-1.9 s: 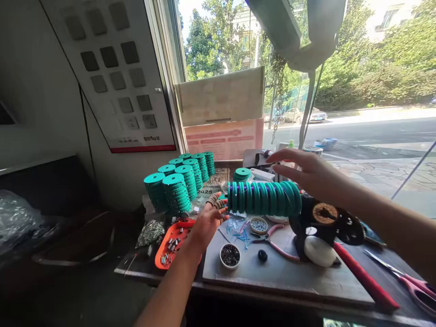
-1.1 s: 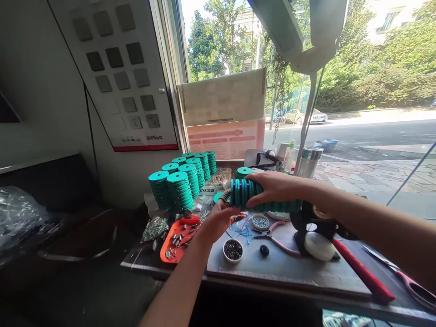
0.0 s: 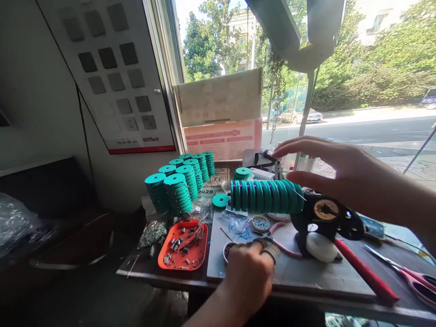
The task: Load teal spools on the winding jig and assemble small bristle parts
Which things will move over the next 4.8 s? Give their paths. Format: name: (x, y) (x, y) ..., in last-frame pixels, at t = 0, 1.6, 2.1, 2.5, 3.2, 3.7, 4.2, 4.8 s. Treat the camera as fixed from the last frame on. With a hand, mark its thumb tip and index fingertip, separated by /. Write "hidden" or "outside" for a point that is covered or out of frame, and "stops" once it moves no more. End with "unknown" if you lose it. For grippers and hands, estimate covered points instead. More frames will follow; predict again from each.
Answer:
small black knob: (259, 243) (219, 234) stops
left hand: (263, 253)/(270, 250) (246, 203)/(237, 178) (246, 204)/(241, 181) (248, 208)/(244, 176) (252, 207)/(242, 180) (251, 205)/(241, 175) (250, 198)/(244, 178) (260, 206)/(254, 177)
right hand: (281, 176)/(271, 160) (250, 210)/(237, 176) (243, 195)/(239, 191) (241, 191)/(241, 193) (252, 192)/(242, 185) (255, 210)/(246, 167) (266, 211)/(256, 205) (269, 206)/(257, 198)

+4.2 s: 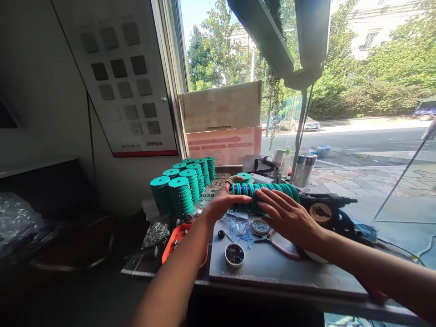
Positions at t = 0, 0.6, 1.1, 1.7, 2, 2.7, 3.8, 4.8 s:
left hand: (252, 199)/(246, 181) (261, 206)/(255, 180) (259, 207)/(258, 190) (267, 209)/(261, 185) (268, 209)/(261, 189) (267, 211)/(260, 185) (268, 205)/(261, 193) (292, 203)/(264, 186)
right hand: (266, 212)/(257, 206) (269, 206)/(258, 199) (268, 211)/(260, 189) (266, 197)/(261, 196) unknown

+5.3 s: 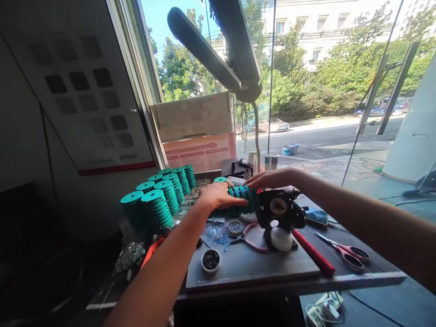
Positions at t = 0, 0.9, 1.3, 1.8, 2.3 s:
small black knob: (199, 243) (199, 243) (199, 243) (187, 214) (188, 206)
right hand: (248, 189)/(241, 191) (207, 195)/(207, 191) (200, 220)/(204, 205) (199, 220)/(204, 205) (198, 220)/(199, 202)

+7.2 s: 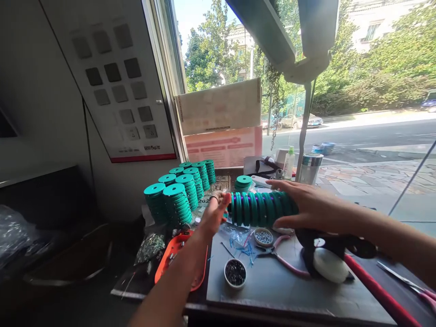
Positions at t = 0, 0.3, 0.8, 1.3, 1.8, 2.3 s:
row of teal spools: (264, 209) (266, 207) (272, 205) (272, 204) (265, 204) (266, 201)
left hand: (230, 194)/(231, 194) (243, 199)/(242, 192) (267, 223)/(263, 180) (272, 222)/(278, 184) (282, 215)/(290, 184) (297, 229)/(287, 172)
right hand: (272, 222)/(264, 182) (287, 222)/(272, 186) (294, 219)/(280, 189) (294, 206)/(278, 195) (297, 208)/(280, 196) (301, 213)/(276, 185)

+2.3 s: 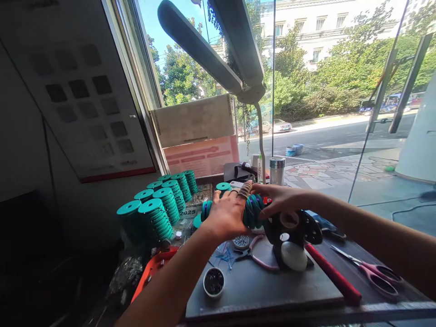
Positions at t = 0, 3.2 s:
left hand: (261, 233)/(250, 182) (204, 210)/(201, 228)
right hand: (262, 218)/(244, 195) (233, 222)/(225, 211)

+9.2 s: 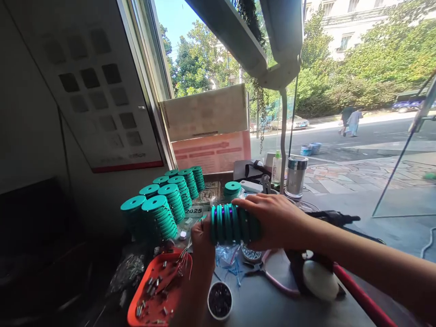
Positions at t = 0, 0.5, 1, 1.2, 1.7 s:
left hand: (214, 214)/(211, 232) (205, 225)/(209, 234) (215, 238)/(220, 228) (221, 239)/(233, 243) (239, 291)/(249, 299)
right hand: (249, 242)/(232, 206) (251, 247)/(232, 208) (256, 244)/(245, 198) (324, 239)/(305, 212) (310, 290)/(293, 262)

